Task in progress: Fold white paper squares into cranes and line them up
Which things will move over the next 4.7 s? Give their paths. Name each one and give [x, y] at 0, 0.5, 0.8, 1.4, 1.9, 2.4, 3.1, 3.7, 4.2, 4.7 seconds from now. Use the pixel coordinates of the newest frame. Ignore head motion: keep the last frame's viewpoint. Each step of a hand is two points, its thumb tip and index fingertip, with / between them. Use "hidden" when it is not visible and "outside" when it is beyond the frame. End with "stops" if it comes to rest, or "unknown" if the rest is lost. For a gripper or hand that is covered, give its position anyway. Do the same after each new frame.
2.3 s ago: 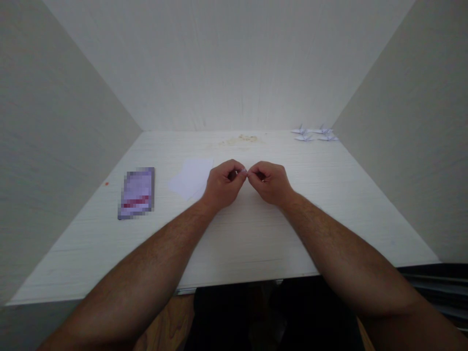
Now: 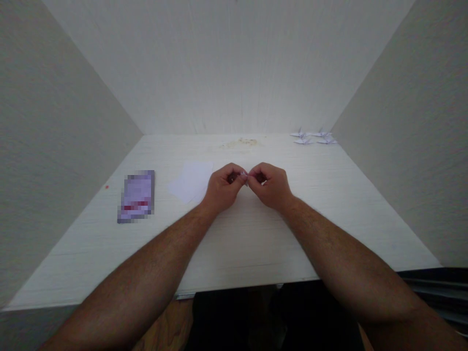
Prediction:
partly folded white paper crane: [244, 176] [245, 178] [244, 177] [244, 174] [243, 176] [245, 177] [247, 179] [246, 176] [248, 184] [250, 214]
left hand: [247, 178]/[245, 177] [247, 177]/[244, 177] [246, 176]/[243, 179] [246, 174]/[243, 174] [247, 176]/[243, 176] [245, 175]/[241, 176] [244, 177]/[244, 178] [241, 173]/[242, 174] [250, 186]/[247, 188] [251, 219]/[247, 222]
right hand: [249, 177]/[252, 180] [248, 176]/[250, 180] [248, 176]/[250, 180] [244, 177]/[250, 176] [248, 177]/[252, 181] [248, 176]/[252, 182] [247, 179]/[252, 182] [246, 178]/[249, 182] [249, 185]/[254, 192] [253, 217]/[255, 221]

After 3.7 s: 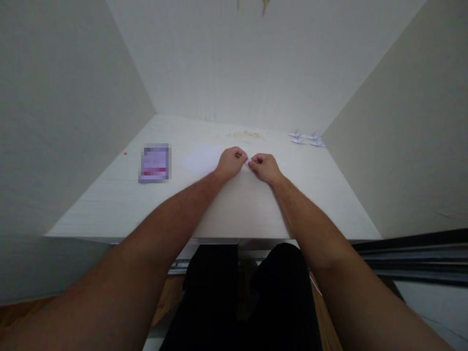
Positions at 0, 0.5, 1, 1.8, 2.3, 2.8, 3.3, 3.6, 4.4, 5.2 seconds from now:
partly folded white paper crane: [249, 161] [250, 167] [250, 188] [249, 218] [251, 218] [249, 215] [247, 212] [247, 212] [249, 164] [244, 146]
left hand: [245, 158]/[246, 158] [252, 169]/[249, 170] [251, 192]/[247, 194] [247, 225]/[245, 228] [249, 222]/[246, 227] [248, 220]/[244, 224] [245, 217]/[242, 223] [246, 218]/[242, 224] [246, 167]/[245, 169] [248, 149]/[244, 155]
right hand: [249, 162]/[250, 166] [251, 168]/[253, 174] [252, 191]/[253, 196] [252, 220]/[253, 226] [252, 220]/[255, 228] [249, 215]/[250, 219] [249, 215]/[250, 220] [249, 215]/[250, 220] [249, 166]/[251, 171] [244, 147]/[248, 157]

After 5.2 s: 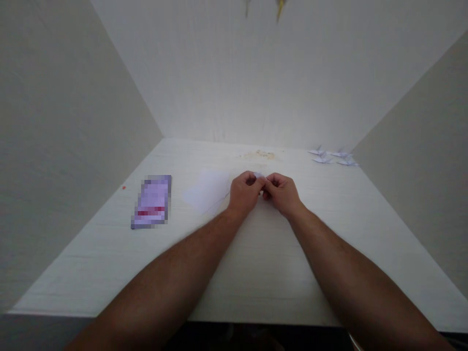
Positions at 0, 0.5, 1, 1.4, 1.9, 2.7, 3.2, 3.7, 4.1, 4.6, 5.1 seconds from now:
left hand: [264, 178]/[259, 186] [263, 178]/[259, 186] [260, 174]/[259, 173] [268, 179]/[263, 176] [269, 179]/[267, 176] [265, 177]/[265, 175] [265, 177]/[264, 176] [273, 184]/[266, 172] [267, 180]/[267, 173] [266, 176]/[265, 177] [262, 175]/[260, 178]
right hand: [260, 178]/[264, 187] [260, 179]/[265, 189] [267, 177]/[268, 183] [268, 176]/[270, 182] [267, 176]/[272, 178] [266, 180]/[267, 178] [265, 184]/[266, 179] [268, 176]/[269, 179] [269, 176]/[270, 179] [265, 176]/[267, 179] [269, 174]/[271, 182]

